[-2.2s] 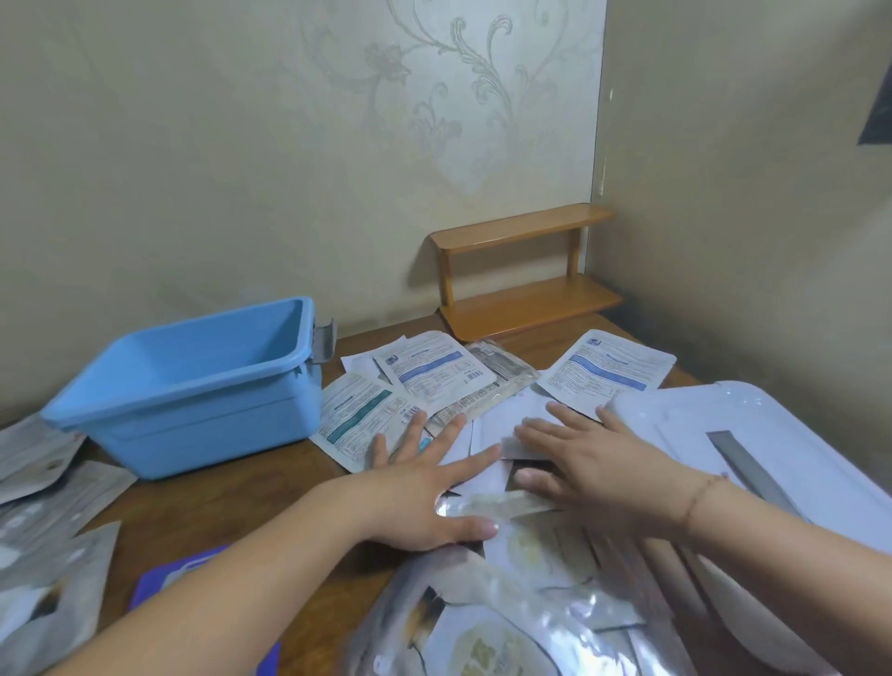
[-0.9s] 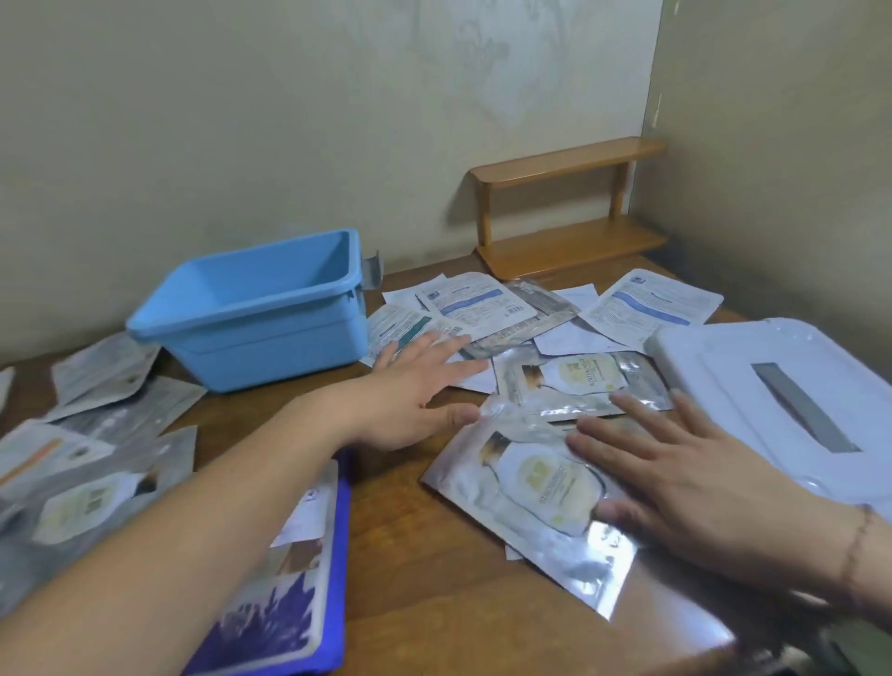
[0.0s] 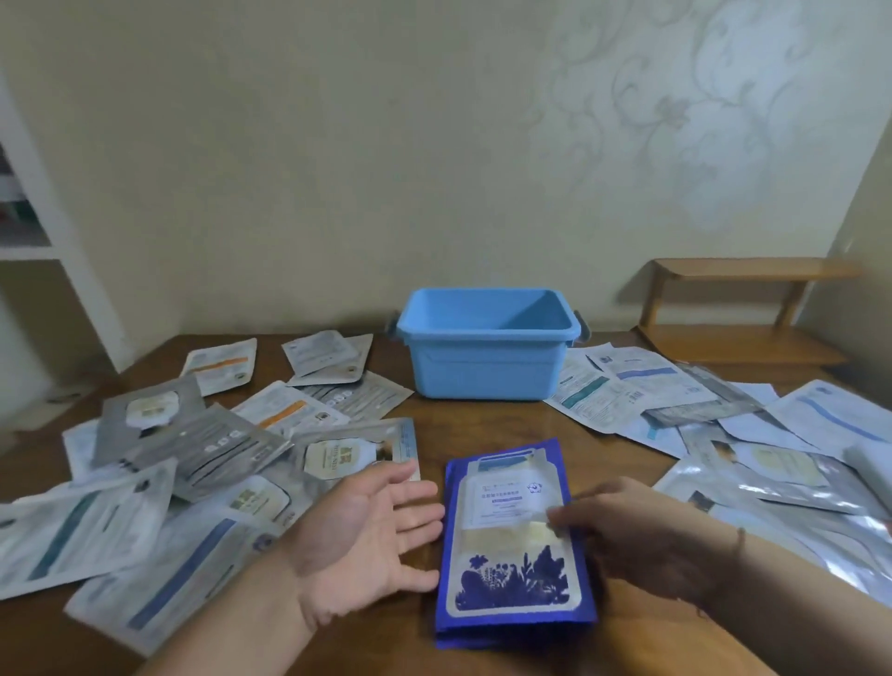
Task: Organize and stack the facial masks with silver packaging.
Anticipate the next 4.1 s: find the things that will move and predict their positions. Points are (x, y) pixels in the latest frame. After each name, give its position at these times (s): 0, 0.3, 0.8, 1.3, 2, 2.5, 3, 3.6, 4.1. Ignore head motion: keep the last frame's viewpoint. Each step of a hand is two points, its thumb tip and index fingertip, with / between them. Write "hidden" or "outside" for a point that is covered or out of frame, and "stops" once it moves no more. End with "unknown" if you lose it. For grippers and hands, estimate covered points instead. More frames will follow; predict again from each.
stack of purple mask packets: (511, 541) (527, 509) (517, 381) (497, 264) (465, 316) (455, 336) (458, 331) (464, 323) hidden
left hand: (431, 473)/(450, 493) (474, 475)/(451, 463) (493, 370)/(485, 359) (475, 266)/(462, 257) (445, 301)/(450, 291) (456, 339)/(441, 346) (441, 333)/(438, 339) (446, 317)/(450, 305) (354, 409)/(353, 397)
right hand: (550, 531)/(548, 537) (548, 501)/(534, 479) (538, 380)/(531, 363) (512, 263)/(509, 262) (499, 317)/(473, 315) (478, 351)/(466, 343) (493, 335)/(472, 328) (474, 339)/(468, 318) (399, 403)/(390, 398)

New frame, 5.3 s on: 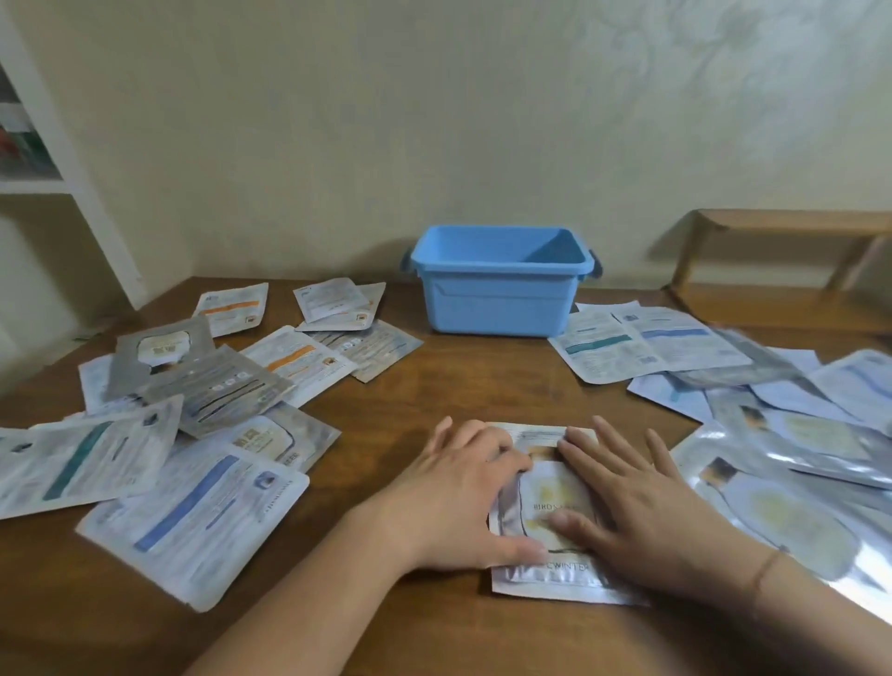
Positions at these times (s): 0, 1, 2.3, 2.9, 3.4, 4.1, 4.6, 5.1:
silver mask packet: (560, 510) (521, 450) (521, 450) hidden hidden hidden hidden hidden
silver mask packet: (279, 439) (278, 438) (553, 501) (540, 497) (540, 497) hidden hidden hidden
silver mask packet: (780, 518) (780, 518) (780, 518) (780, 518) (783, 514) (552, 497) (546, 498) (539, 483)
left hand: (550, 545)/(541, 450) (196, 462)/(202, 421) (510, 451)/(497, 403) (708, 473)/(671, 433) (695, 428)/(706, 435) (535, 410)/(538, 399) (544, 405)/(545, 392) (754, 473)/(726, 457)
right hand: (558, 510)/(554, 428) (305, 429)/(309, 435) (608, 493)/(598, 448) (816, 508)/(844, 497) (820, 531)/(855, 511) (589, 517)/(600, 449) (592, 508)/(606, 474) (827, 537)/(834, 531)

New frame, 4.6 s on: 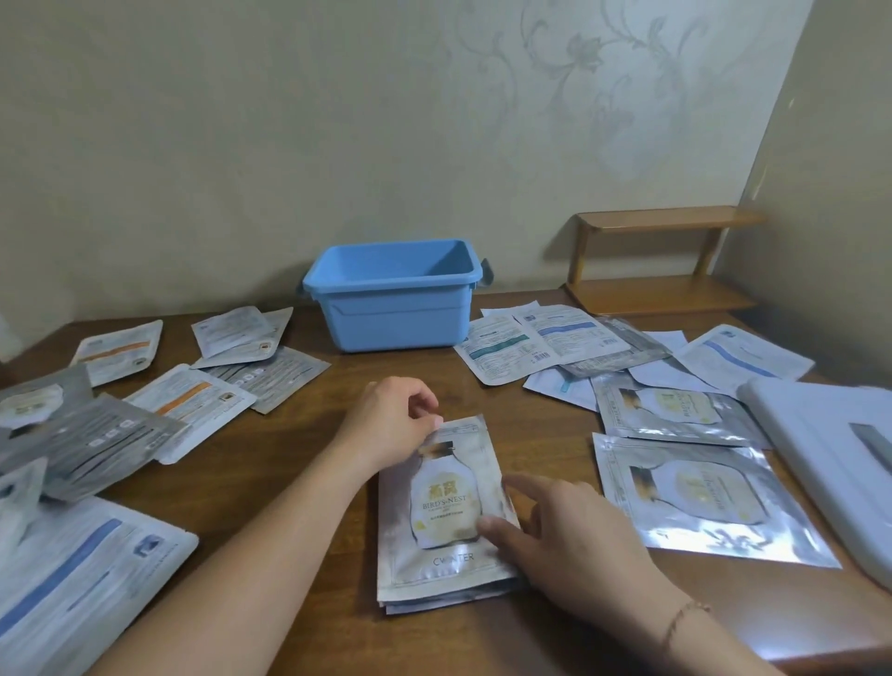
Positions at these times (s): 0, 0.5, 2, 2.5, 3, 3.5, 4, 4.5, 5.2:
silver mask packet: (704, 496) (727, 482) (424, 489) (428, 499) (354, 495) (354, 495) (354, 495) (354, 495) hidden
silver mask packet: (98, 443) (98, 443) (98, 443) (98, 443) (79, 428) (83, 397) (102, 419) (182, 476) (411, 488)
left hand: (441, 413)/(441, 401) (626, 449)/(606, 438) (409, 422)/(402, 417) (399, 423)/(404, 425) (169, 462)/(134, 437) (33, 404)/(47, 402) outside (196, 443)/(208, 429) (387, 448)/(374, 483)
right hand: (471, 508)/(492, 472) (685, 496)/(691, 490) (464, 477)/(476, 409) (492, 472)/(500, 479) (245, 427)/(286, 428) (169, 430)/(195, 351) (145, 438)/(147, 434) (187, 355)/(202, 369) (442, 425)/(458, 361)

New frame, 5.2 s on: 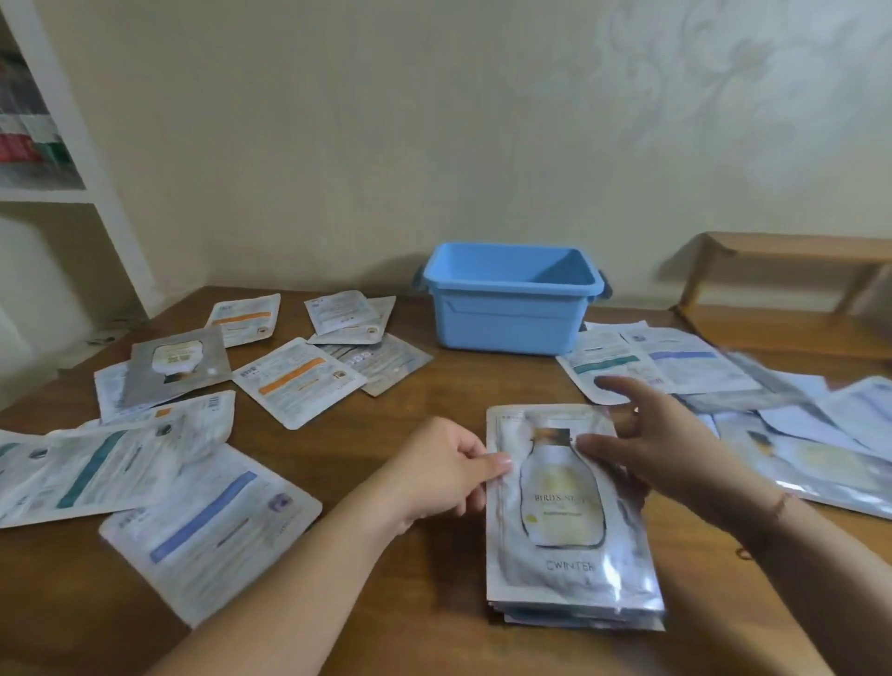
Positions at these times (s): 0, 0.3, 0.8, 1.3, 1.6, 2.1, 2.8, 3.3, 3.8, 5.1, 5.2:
silver mask packet: (564, 505) (600, 520) (627, 531) (814, 519) (814, 519) (814, 519) hidden hidden hidden hidden hidden
silver mask packet: (815, 463) (815, 463) (815, 463) (841, 468) (836, 477) (782, 485) (571, 503) (570, 506) (570, 506) hidden hidden
silver mask packet: (176, 364) (176, 364) (176, 364) (176, 364) (176, 364) (176, 364) (176, 364) (176, 364) (176, 364) (122, 351) (93, 337)
left hand: (508, 453)/(491, 486) (520, 462)/(486, 500) (506, 464)/(484, 512) (762, 459)/(723, 463) (747, 449)/(712, 457) (725, 399)/(731, 395) (533, 425)/(528, 421) (459, 400)/(452, 421) (435, 368)/(435, 368) (152, 392)/(30, 333) (119, 343)/(51, 344)
right hand: (568, 441)/(583, 376) (589, 452)/(609, 401) (603, 457)/(590, 421) (782, 499)/(782, 471) (807, 520)/(780, 499) (841, 447)/(825, 424) (598, 511)/(610, 426) (644, 459)/(625, 428) (574, 450)/(592, 386) (148, 355)/(143, 347) (94, 338)/(101, 336)

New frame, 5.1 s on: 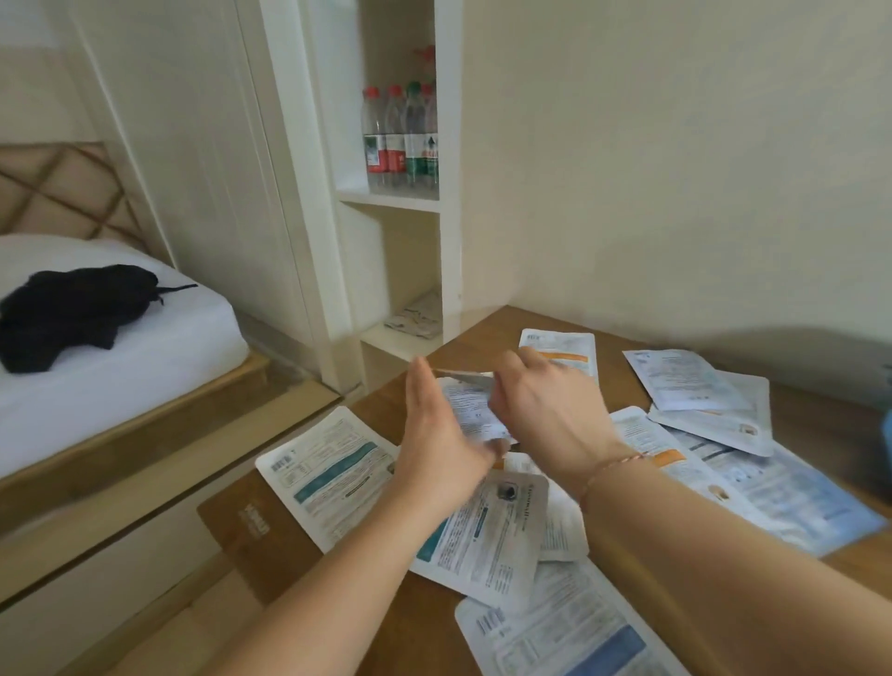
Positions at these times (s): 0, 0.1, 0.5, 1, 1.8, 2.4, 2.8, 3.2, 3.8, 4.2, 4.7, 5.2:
silver mask packet: (470, 379) (453, 360) (476, 409) (670, 460) outside outside outside stops
left hand: (502, 444)/(417, 349) (494, 385)/(424, 361) (474, 411)/(483, 398) (618, 440)/(622, 432) outside outside unknown
right hand: (511, 403)/(516, 396) (478, 376)/(481, 374) (492, 346)/(497, 353) (738, 473)/(723, 489) unknown

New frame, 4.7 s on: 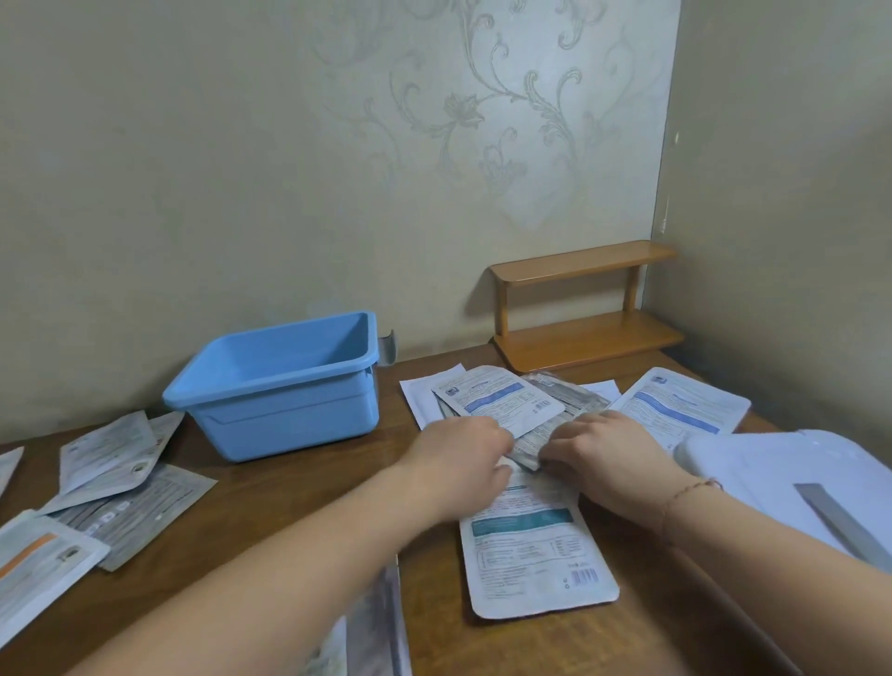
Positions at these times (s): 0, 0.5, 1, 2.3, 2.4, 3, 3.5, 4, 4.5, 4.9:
silver mask packet: (551, 422) (544, 421) (543, 403) (379, 600) (379, 601) (376, 604) (345, 601) stops
silver mask packet: hidden hidden hidden (508, 410) (508, 410) (508, 410) (508, 410) (516, 407) (497, 356) (520, 402)
white mask packet with blue stripe: (498, 400) (457, 399) (440, 413) (429, 418) stops
left hand: (517, 460)/(516, 448) (449, 443)/(459, 428) (467, 458)/(452, 389) (205, 622)/(232, 580) (217, 628)/(280, 591) (202, 604)/(270, 555) (479, 415)/(480, 410) (481, 391)/(484, 382) (459, 347)/(462, 343) (481, 369)/(493, 377)
right hand: (543, 466)/(528, 457) (565, 460)/(571, 466) (572, 393)/(576, 397) (375, 622)/(385, 536) (386, 614)/(383, 538) (347, 591)/(393, 518) (539, 434)/(529, 421) (561, 423)/(551, 436) (568, 390)/(565, 409) (563, 377)/(544, 405)

